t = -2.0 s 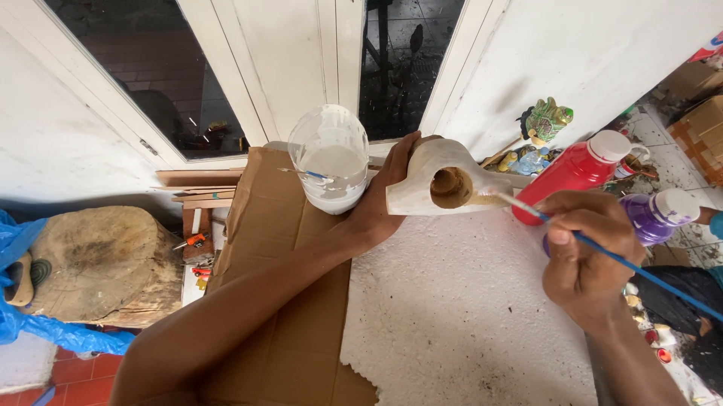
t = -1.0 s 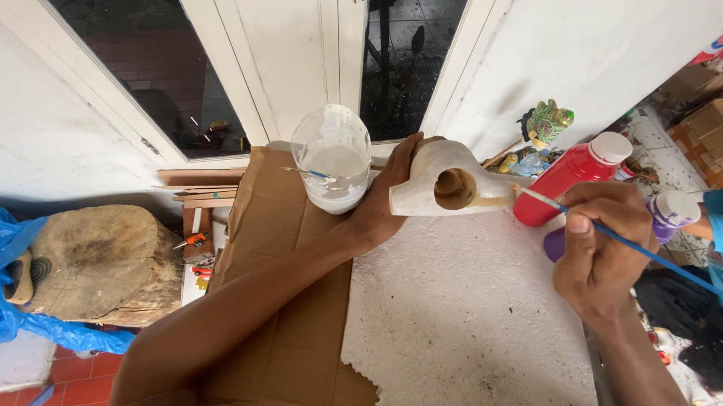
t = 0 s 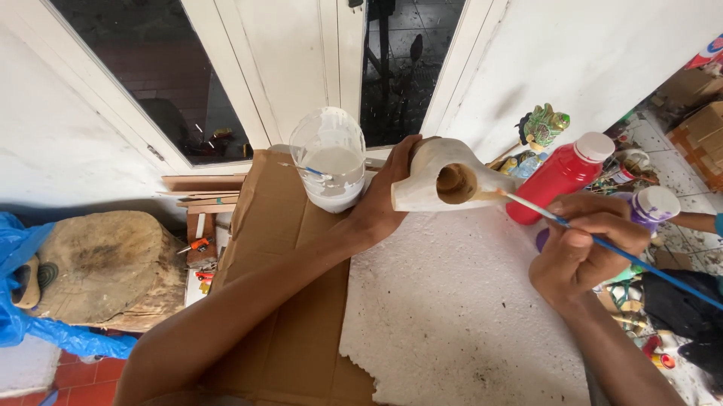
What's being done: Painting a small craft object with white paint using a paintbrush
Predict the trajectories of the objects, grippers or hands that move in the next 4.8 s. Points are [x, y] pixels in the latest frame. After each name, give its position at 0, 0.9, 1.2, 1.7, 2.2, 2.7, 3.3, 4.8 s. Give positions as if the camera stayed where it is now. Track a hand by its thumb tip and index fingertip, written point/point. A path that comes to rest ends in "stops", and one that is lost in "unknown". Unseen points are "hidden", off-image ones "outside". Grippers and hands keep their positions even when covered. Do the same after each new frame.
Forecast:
blue-handled paintbrush: [602, 242] [591, 233] [594, 233] [568, 238] [574, 239] [577, 243] [394, 139] [503, 127]
white carved wooden craft piece with a hole: [451, 177] [451, 181] [446, 178] [447, 172] [447, 177] [448, 179] [425, 198] [451, 176]
right hand: [579, 235]/[590, 223] [560, 210]/[560, 207] [556, 209]/[549, 210] [530, 214]/[524, 214] [532, 215]/[529, 216] [534, 225]/[532, 223] [363, 147]/[353, 147] [459, 119]/[453, 111]

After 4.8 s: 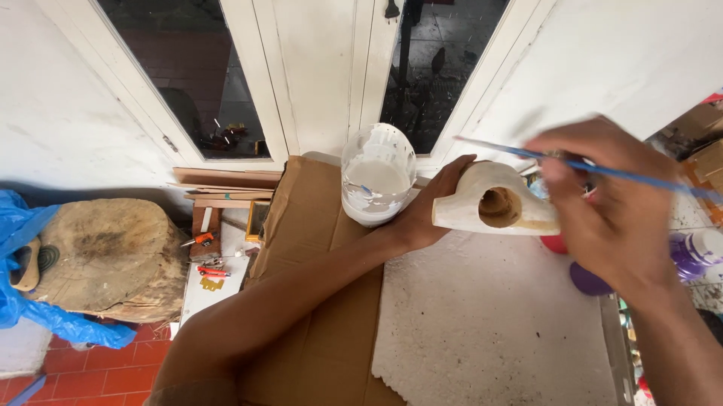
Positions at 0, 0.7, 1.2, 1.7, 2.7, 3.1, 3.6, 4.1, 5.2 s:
blue-handled paintbrush: [587, 167] [618, 286] [628, 290] [630, 282] [647, 277] [649, 277] [639, 278] [602, 276] [555, 232]
white carved wooden craft piece with a hole: [494, 201] [489, 197] [487, 194] [488, 192] [486, 192] stops
right hand: [540, 155]/[529, 144] [588, 266]/[589, 265] [593, 262]/[589, 269] [595, 250]/[591, 259] [616, 247]/[605, 257] [619, 246]/[607, 253] [603, 253]/[601, 257] [569, 249]/[573, 254] [524, 217]/[506, 205]

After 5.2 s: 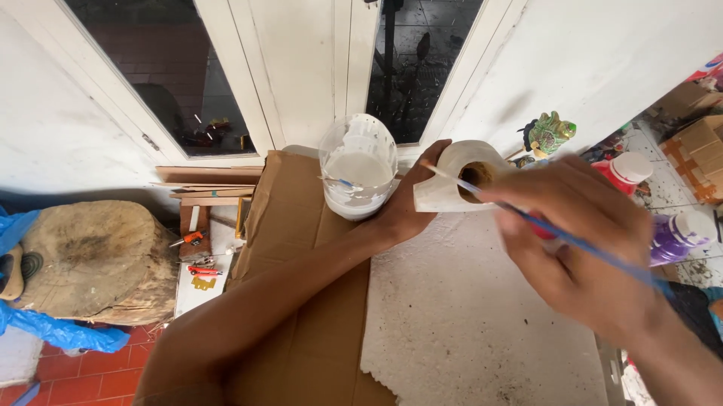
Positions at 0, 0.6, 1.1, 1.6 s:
blue-handled paintbrush: [537, 222] [381, 133] [463, 105] [611, 215]
white carved wooden craft piece with a hole: [469, 177] [449, 200] [458, 185] [472, 177]
left hand: [464, 184]/[461, 148] [442, 196]/[447, 165] [463, 178]/[460, 161] [459, 184]/[457, 145]
right hand: [505, 208]/[487, 195] [384, 148]/[391, 152] [431, 111]/[416, 103] [581, 201]/[578, 201]

